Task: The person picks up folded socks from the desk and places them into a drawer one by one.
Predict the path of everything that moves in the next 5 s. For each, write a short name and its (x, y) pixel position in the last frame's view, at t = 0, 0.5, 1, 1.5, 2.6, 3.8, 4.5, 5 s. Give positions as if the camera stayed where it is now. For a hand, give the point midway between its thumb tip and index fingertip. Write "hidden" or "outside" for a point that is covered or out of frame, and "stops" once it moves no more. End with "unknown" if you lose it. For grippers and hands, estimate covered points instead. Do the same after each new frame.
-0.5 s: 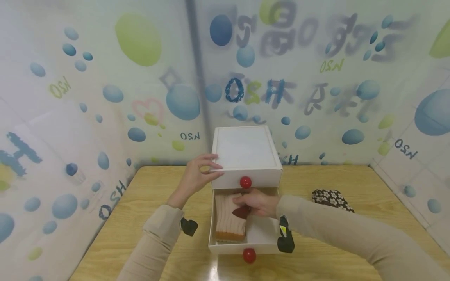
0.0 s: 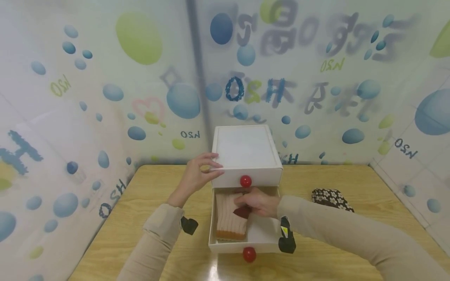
right hand: (231, 199) (231, 200) (234, 201) (240, 210) (253, 259) (247, 263) (244, 257) (243, 256)

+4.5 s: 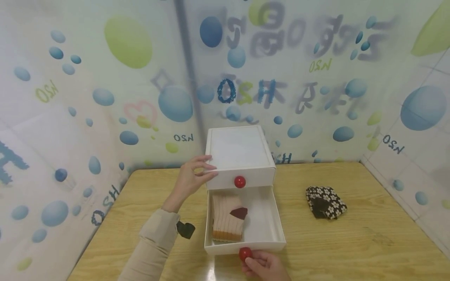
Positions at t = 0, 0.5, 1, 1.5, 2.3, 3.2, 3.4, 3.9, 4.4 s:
white drawer with red knob: (245, 223) (244, 223) (243, 219) (242, 212) (240, 202) (240, 196) stops
right hand: (240, 258) (239, 256) (239, 247) (237, 233) (236, 209) (236, 201) (236, 205) (241, 214) (238, 214)

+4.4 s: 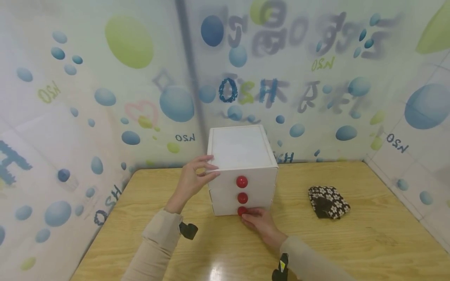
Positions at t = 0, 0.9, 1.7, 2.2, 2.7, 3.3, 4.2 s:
white drawer with red knob: (242, 209) (242, 209) (243, 218) (244, 225) (245, 229) (245, 234) (245, 238)
right hand: (240, 214) (240, 213) (241, 231) (242, 246) (243, 255) (245, 264) (244, 273)

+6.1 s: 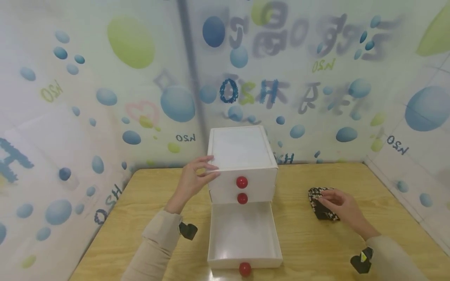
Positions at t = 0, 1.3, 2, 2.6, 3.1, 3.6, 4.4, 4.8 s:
right hand: (319, 197) (333, 197) (331, 198) (330, 199) (330, 200) (330, 200) (331, 196) (329, 195)

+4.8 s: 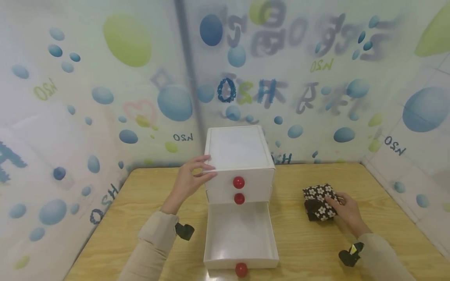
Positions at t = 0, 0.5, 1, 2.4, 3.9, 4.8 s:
folded dark floral socks: (321, 201) (318, 198) (312, 202) (252, 228) (238, 223) (236, 223)
right hand: (327, 195) (326, 192) (320, 195) (257, 215) (241, 216) (241, 219)

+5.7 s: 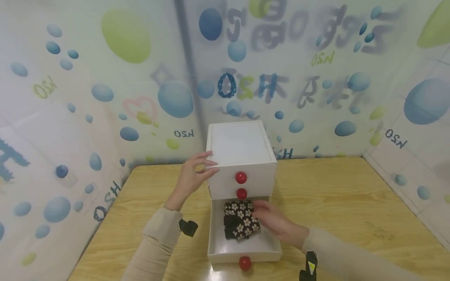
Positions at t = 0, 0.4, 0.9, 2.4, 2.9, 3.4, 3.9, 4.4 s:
white drawer with red knob: (244, 233) (244, 233) (244, 233) (244, 233) (245, 232) (244, 230) (244, 223) (242, 216)
right hand: (251, 210) (253, 225) (253, 252) (242, 271) (240, 268) (240, 263) (239, 249) (238, 234)

